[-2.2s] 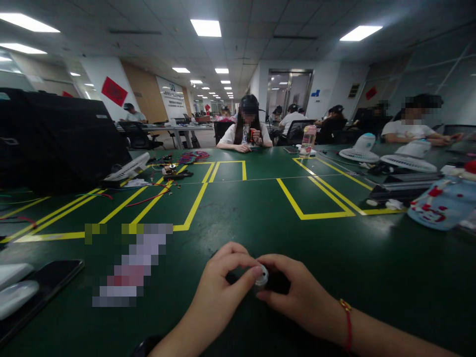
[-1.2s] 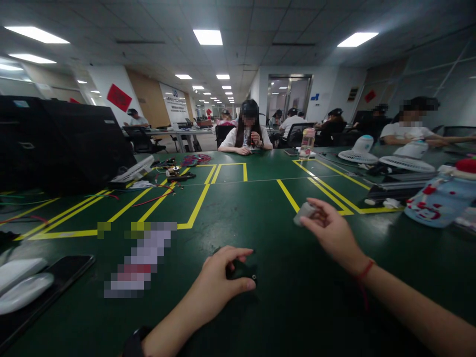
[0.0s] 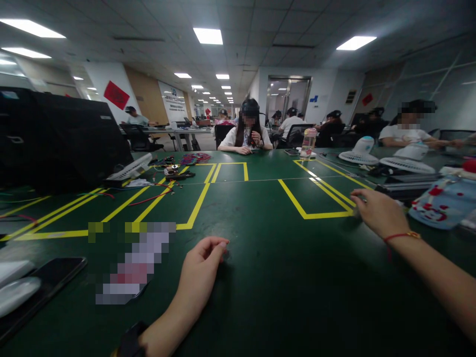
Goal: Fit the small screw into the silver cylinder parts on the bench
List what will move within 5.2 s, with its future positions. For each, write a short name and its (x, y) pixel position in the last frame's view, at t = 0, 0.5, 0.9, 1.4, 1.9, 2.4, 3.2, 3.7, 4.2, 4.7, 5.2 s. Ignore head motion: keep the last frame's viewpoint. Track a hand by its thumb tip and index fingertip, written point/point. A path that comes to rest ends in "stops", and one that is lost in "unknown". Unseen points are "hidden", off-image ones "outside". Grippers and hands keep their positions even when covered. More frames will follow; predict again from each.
silver metal cylinder: (358, 208) (358, 208) (358, 208) (364, 213) (274, 267) (268, 276) (299, 238) (382, 217) stops
left hand: (225, 242)/(228, 243) (227, 242)/(228, 244) (227, 243)/(229, 245) (225, 242)/(228, 244) (235, 248)/(237, 249) (265, 260)/(270, 261) (237, 249)/(244, 248) (221, 239)/(228, 245) (224, 242)/(230, 248) stops
right hand: (350, 197)/(348, 197) (366, 200)/(365, 201) (367, 201)/(367, 202) (357, 212)/(364, 201) (282, 284)/(272, 256) (268, 299)/(264, 257) (302, 245)/(303, 224) (366, 213)/(396, 206) (283, 263)/(275, 263) (392, 203)/(389, 205) (386, 205)/(387, 210)

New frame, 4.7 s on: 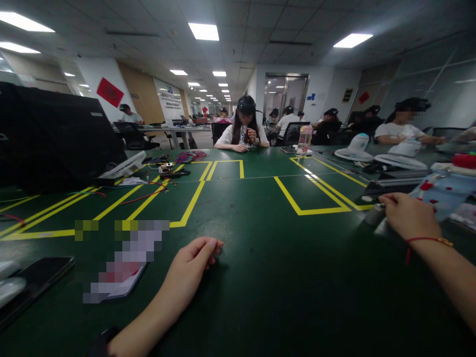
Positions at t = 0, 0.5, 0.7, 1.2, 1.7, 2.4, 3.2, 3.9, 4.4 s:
silver metal cylinder: (375, 215) (375, 215) (375, 215) (366, 209) (261, 274) (274, 271) (385, 212) (388, 217) (388, 217)
small dark screw: hidden hidden hidden hidden hidden (260, 273) (261, 284) hidden hidden
left hand: (217, 239)/(224, 246) (217, 240)/(224, 247) (218, 240)/(225, 247) (219, 241)/(225, 247) (237, 253)/(244, 255) (257, 274)/(260, 272) (221, 241)/(224, 238) (224, 244)/(227, 241) (225, 246)/(228, 242)
right hand: (384, 198)/(382, 201) (379, 201)/(380, 206) (378, 203)/(378, 204) (351, 207)/(364, 201) (262, 294)/(256, 265) (278, 287)/(275, 270) (373, 210)/(390, 204) (262, 292)/(256, 279) (387, 197)/(391, 200)

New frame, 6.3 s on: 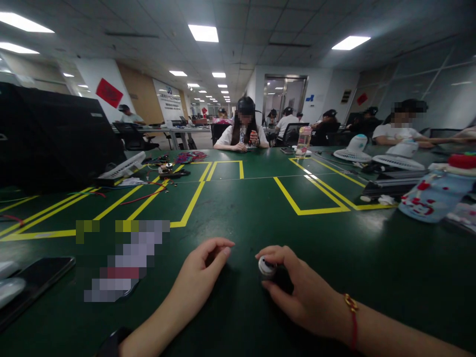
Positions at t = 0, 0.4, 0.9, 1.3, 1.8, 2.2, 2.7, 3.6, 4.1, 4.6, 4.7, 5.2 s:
silver metal cylinder: (266, 270) (269, 272) (271, 270) (320, 209) (350, 211) (378, 214) (378, 214) (380, 208) (265, 270) stops
small dark screw: hidden hidden (255, 250) (264, 279) (264, 279) hidden hidden hidden hidden hidden hidden (261, 253)
left hand: (230, 248)/(236, 245) (264, 265)/(273, 256) (254, 253)/(258, 255) (255, 265)/(260, 258) (214, 233)/(219, 235) (217, 235)/(221, 238) (219, 237)/(223, 241) (221, 239)/(225, 244) (226, 243)/(231, 247) (266, 264)/(274, 265) (260, 256)/(266, 263) (257, 254)/(262, 254)
right hand: (275, 285)/(265, 262) (272, 286)/(267, 256) (273, 286)/(266, 262) (317, 210)/(324, 201) (361, 203)/(383, 190) (267, 288)/(261, 284) (382, 199)/(385, 201) (368, 204)/(380, 201) (272, 287)/(265, 265) (268, 290)/(267, 258) (268, 291)/(264, 261) (269, 290)/(264, 266)

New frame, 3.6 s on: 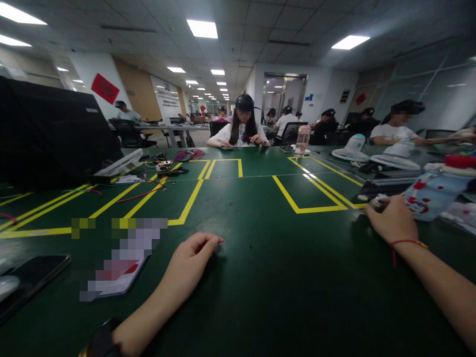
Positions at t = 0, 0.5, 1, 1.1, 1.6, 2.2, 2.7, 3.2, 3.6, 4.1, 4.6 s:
silver metal cylinder: (376, 206) (263, 267) (266, 269) (266, 269) (265, 268) (315, 208) (353, 211) (382, 213) (382, 213) (382, 213) (380, 205)
small dark screw: hidden hidden hidden hidden (259, 250) (261, 276) stops
left hand: (219, 237)/(223, 242) (224, 241)/(229, 245) (264, 261)/(271, 262) (258, 253)/(264, 260) (256, 252)/(260, 252) (237, 246)/(244, 240) (215, 232)/(217, 231) (216, 233)/(218, 233) (217, 236)/(219, 235) stops
right hand: (364, 203)/(376, 200) (269, 284)/(262, 262) (266, 288)/(265, 256) (266, 288)/(261, 259) (267, 287)/(261, 263) (313, 210)/(318, 197) (359, 201)/(389, 190) (310, 210)/(304, 209) (383, 199)/(385, 201) (384, 199)/(388, 201) (365, 201)/(378, 195)

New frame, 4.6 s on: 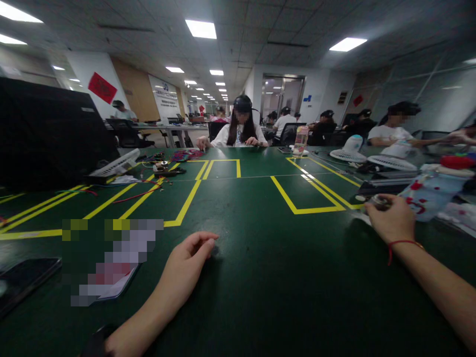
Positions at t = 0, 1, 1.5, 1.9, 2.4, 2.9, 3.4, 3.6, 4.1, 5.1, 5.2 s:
silver metal cylinder: (378, 205) (262, 269) (296, 224) (330, 218) (366, 211) (366, 211) (366, 211) (366, 211) hidden (263, 270) (263, 270)
small dark screw: (258, 279) (258, 279) (258, 279) (258, 279) hidden hidden hidden hidden hidden (257, 251) (257, 250)
left hand: (215, 239)/(217, 238) (257, 252)/(263, 254) (258, 276)/(263, 268) (206, 230)/(211, 228) (211, 233)/(213, 231) (212, 235)/(215, 233) (212, 236)/(215, 233) (212, 236)/(215, 234) (212, 237)/(215, 235) (256, 255)/(261, 255) (253, 252)/(257, 251)
right hand: (363, 202)/(376, 195) (266, 286)/(259, 255) (297, 225)/(302, 211) unknown

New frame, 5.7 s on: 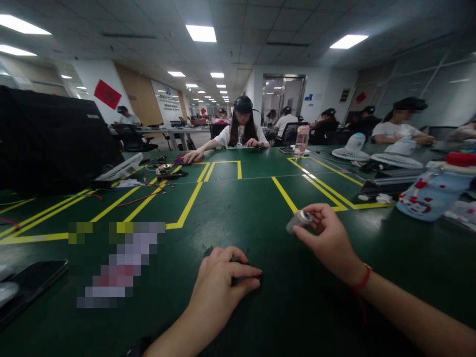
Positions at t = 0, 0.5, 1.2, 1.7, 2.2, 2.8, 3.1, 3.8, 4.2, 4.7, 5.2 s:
silver metal cylinder: (298, 221) (369, 205) (360, 208) (360, 208) (360, 208) (366, 207) (276, 240) (261, 272) (274, 259) (363, 205) (358, 210)
small dark screw: (257, 266) (258, 280) hidden hidden hidden hidden hidden (260, 254) (258, 277) (257, 280) hidden
left hand: (259, 281)/(264, 270) (204, 230)/(207, 229) (212, 237)/(215, 234) (213, 239)/(216, 236) (213, 239)/(217, 237) (214, 239)/(217, 238) (214, 239)/(217, 238) (255, 254)/(260, 255) (258, 280)/(261, 272) (203, 228)/(208, 231) (207, 231)/(212, 237)
right hand: (297, 226)/(306, 211) (352, 203)/(379, 192) (348, 194)/(346, 193) (373, 198)/(374, 201) (372, 199)/(376, 202) (355, 204)/(368, 198) (286, 247)/(286, 227) (269, 289)/(265, 249) (276, 265)/(277, 247) (351, 206)/(367, 201) (270, 258)/(267, 254)

